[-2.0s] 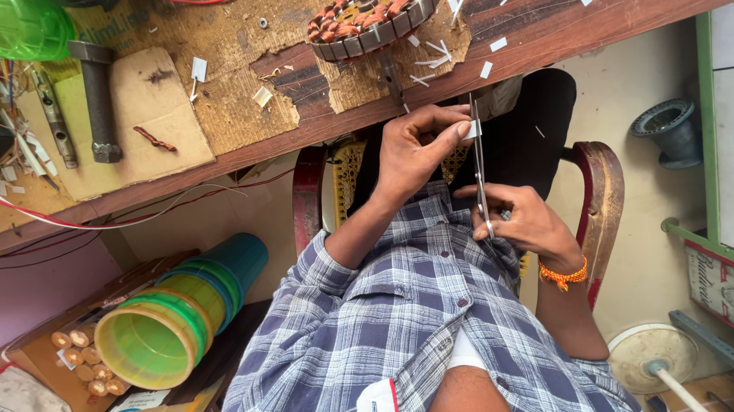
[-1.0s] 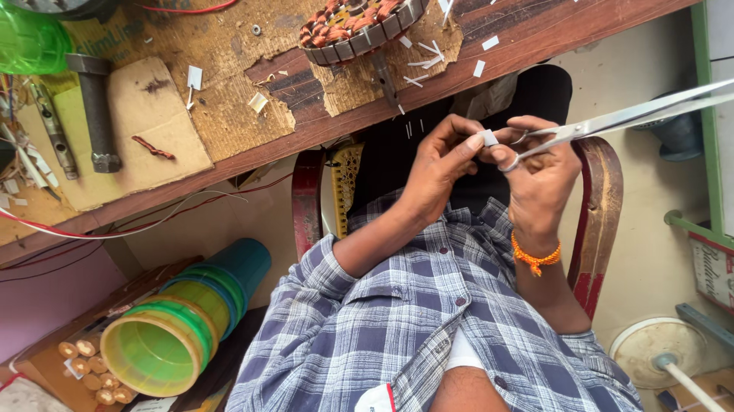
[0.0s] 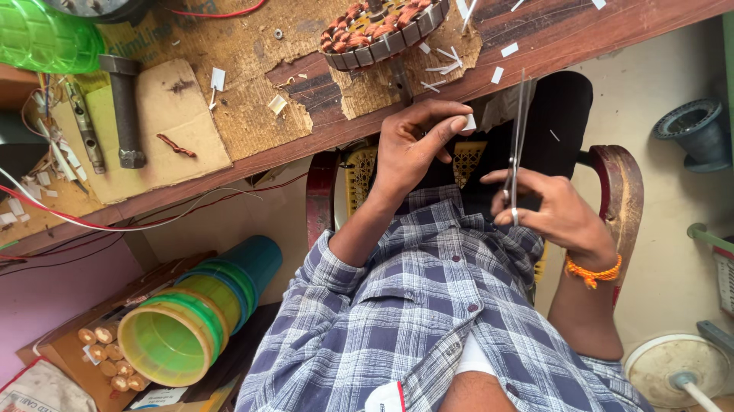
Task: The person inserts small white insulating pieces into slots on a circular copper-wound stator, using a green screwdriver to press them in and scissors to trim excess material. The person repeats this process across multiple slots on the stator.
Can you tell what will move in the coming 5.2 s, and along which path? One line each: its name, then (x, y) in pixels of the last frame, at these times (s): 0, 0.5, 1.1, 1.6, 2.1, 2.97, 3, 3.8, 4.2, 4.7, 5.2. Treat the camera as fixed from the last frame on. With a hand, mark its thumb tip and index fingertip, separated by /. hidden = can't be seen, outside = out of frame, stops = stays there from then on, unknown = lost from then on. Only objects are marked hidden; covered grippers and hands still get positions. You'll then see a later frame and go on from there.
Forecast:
steel scissors: (515, 160) (492, 176) (512, 179) (650, 24) hidden hidden hidden hidden hidden outside outside
small white insulating piece: (468, 122) (474, 133) (475, 128) (457, 144) (457, 155) (464, 156) (462, 157) (473, 166) (469, 156) (456, 148) (484, 145)
left hand: (460, 122)/(467, 110) (467, 131)/(472, 126) (465, 124)/(474, 118) (443, 142)/(451, 136) (447, 150)/(446, 124) (454, 156)/(458, 152) (453, 156)/(457, 153) (465, 169)/(470, 163) (460, 159)/(466, 153) (451, 149)/(447, 145) (477, 153)/(473, 141)
right hand: (492, 221)/(483, 180) (498, 228)/(479, 199) (512, 231)/(503, 215) (618, 98)/(631, 42) (544, 65)/(540, 24) (468, 161)/(477, 153) (467, 160)/(475, 155) (476, 165)/(484, 166) (474, 158)/(484, 157) (461, 146)/(462, 140) (479, 144)/(486, 130)

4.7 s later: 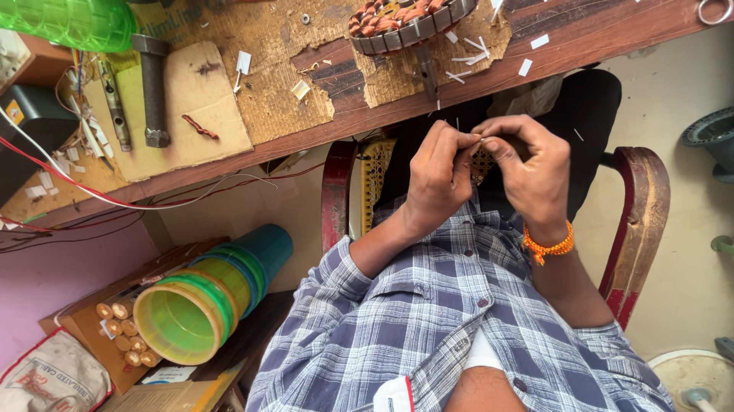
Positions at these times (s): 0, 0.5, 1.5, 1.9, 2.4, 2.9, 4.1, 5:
steel scissors: (711, 7) (711, 7) (711, 7) (711, 7) (711, 7) (711, 7) hidden (520, 175)
small white insulating piece: (481, 140) (510, 138) (489, 122) (492, 123) (488, 123) hidden (476, 132) (506, 127)
left hand: (475, 141)/(471, 136) (502, 147)/(499, 134) (485, 123)/(487, 120) (487, 124)/(490, 121) (479, 130)/(474, 129) (483, 133)/(476, 128) (472, 125)/(479, 114) (496, 129)/(501, 127)
right hand: (486, 138)/(487, 133) (505, 137)/(513, 124) (492, 130)/(497, 119) (494, 130)/(500, 122) (495, 122)/(492, 109) (491, 115)/(490, 106) unknown

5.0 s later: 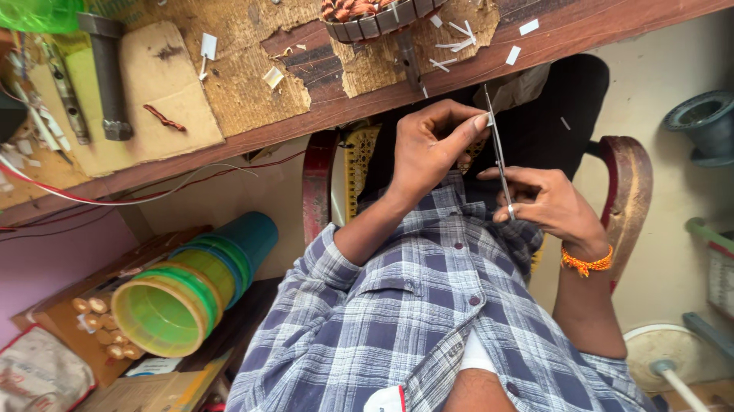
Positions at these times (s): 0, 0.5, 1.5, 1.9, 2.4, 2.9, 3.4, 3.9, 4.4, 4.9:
steel scissors: (502, 167) (618, 108) outside stops
small white insulating piece: (489, 119) (484, 128) (468, 133) (498, 134) (533, 136) (568, 138) (609, 147) (422, 63) (424, 18) outside
circular copper-wound stator: (381, 13) (381, 13) (381, 13) (381, 13) (381, 13) (381, 13) outside (396, 15) outside outside
left hand: (479, 121)/(484, 118) (472, 126)/(485, 117) (460, 134)/(457, 132) (457, 145)/(453, 130) (473, 193)/(468, 181) (458, 170)/(463, 125) outside (409, 36)/outside outside outside
right hand: (501, 217)/(487, 178) (589, 159)/(589, 121) (469, 131)/(467, 116) (462, 128)/(455, 121) (484, 178)/(485, 176) (571, 139)/(568, 143) (608, 143)/(619, 136) (438, 44)/(447, 48) (428, 4)/outside outside

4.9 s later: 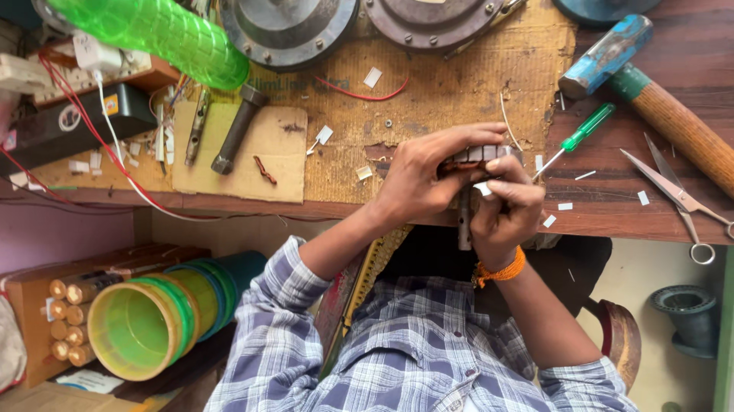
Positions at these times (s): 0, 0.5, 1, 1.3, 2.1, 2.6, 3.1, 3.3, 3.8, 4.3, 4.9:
small white insulating piece: (483, 188) (487, 178) (483, 174) (484, 170) (469, 205) (502, 202) (523, 202) (531, 207) (515, 192) (510, 187) (512, 184)
circular copper-wound stator: (474, 158) (466, 168) (472, 164) (468, 165) (456, 190) (485, 186) (482, 183) (481, 187) (485, 181) (490, 175) (493, 173)
left hand: (475, 173)/(494, 136) (472, 181)/(490, 146) (474, 178)/(486, 140) (479, 180)/(490, 143) (459, 210)/(482, 170) (494, 208)/(509, 169) (489, 204)/(508, 167) (486, 205)/(506, 165) (492, 199)/(512, 160) (496, 196)/(517, 153) (505, 191)/(515, 149)
right hand: (487, 186)/(500, 183) (494, 169)/(504, 170) (496, 175)/(493, 173) (496, 171)/(497, 162) (480, 204)/(488, 198) (509, 202)/(514, 204) (528, 200)/(549, 192) (530, 203)/(550, 192) (520, 190)/(532, 195) (518, 184)/(522, 185) (518, 188)/(521, 184)

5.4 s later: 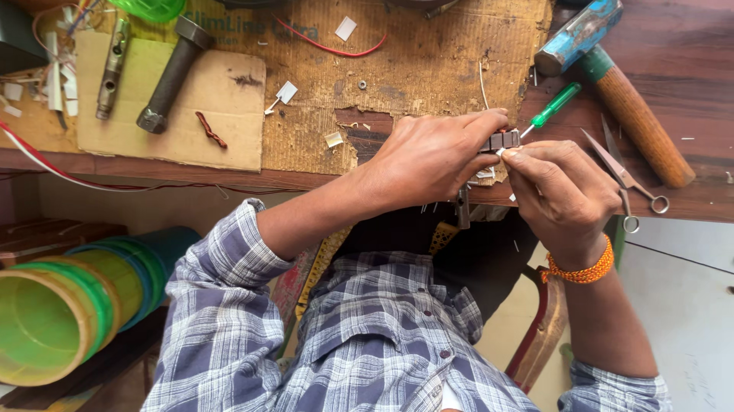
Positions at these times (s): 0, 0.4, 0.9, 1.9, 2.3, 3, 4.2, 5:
small white insulating piece: (501, 152) (501, 154) hidden hidden (464, 174) (456, 187) (454, 197) (460, 197)
circular copper-wound stator: (479, 144) (485, 146) (488, 139) (487, 126) (455, 158) (450, 170) stops
left hand: (498, 161)/(500, 120) (502, 168)/(494, 132) (498, 160)/(492, 127) (481, 143)/(481, 117) (458, 196)/(476, 139) (455, 192)/(438, 154) (455, 201)/(438, 164) (458, 205)/(442, 172)
right hand: (507, 155)/(514, 151) (515, 160)/(510, 153) (512, 154)/(503, 146) (505, 140)/(497, 132) (460, 177)/(484, 145) (452, 193)/(470, 159) (453, 202)/(465, 164) (454, 205)/(468, 173)

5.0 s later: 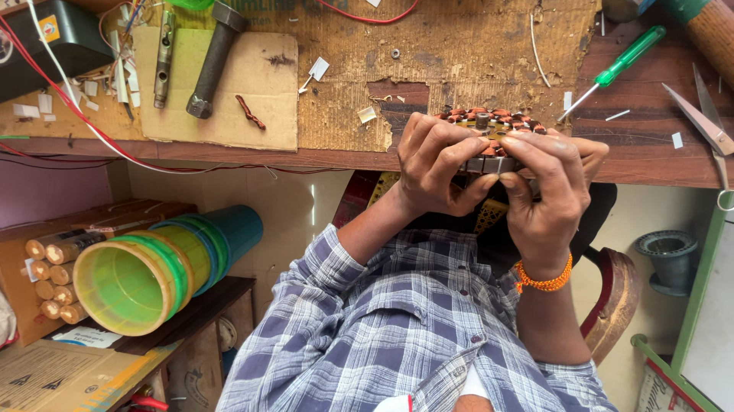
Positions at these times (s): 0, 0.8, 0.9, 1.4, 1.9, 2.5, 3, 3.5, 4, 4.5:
circular copper-wound stator: (487, 137) (462, 134) (464, 131) (461, 136) (470, 142) (512, 122) (503, 129) (506, 131) stops
green screwdriver: (606, 77) (606, 77) (606, 77) (606, 77) (606, 77) (712, 164) (592, 210) (550, 210) (571, 214) (582, 222)
left hand: (498, 176)/(480, 139) (458, 173)/(458, 147) (460, 167)/(460, 141) (460, 178)/(443, 127) (464, 184)/(470, 144) (499, 161)/(518, 119) (494, 169)/(509, 138) (501, 183)/(524, 143) (495, 184)/(520, 148) (502, 171)/(525, 139)
right hand: (492, 176)/(510, 140) (469, 169)/(478, 134) (469, 161)/(481, 128) (461, 161)/(476, 124) (593, 60)/(662, 20) outside/(701, 157) (581, 217)/(645, 185) (521, 205)/(550, 183) (553, 210)/(571, 191) (567, 232)/(587, 206)

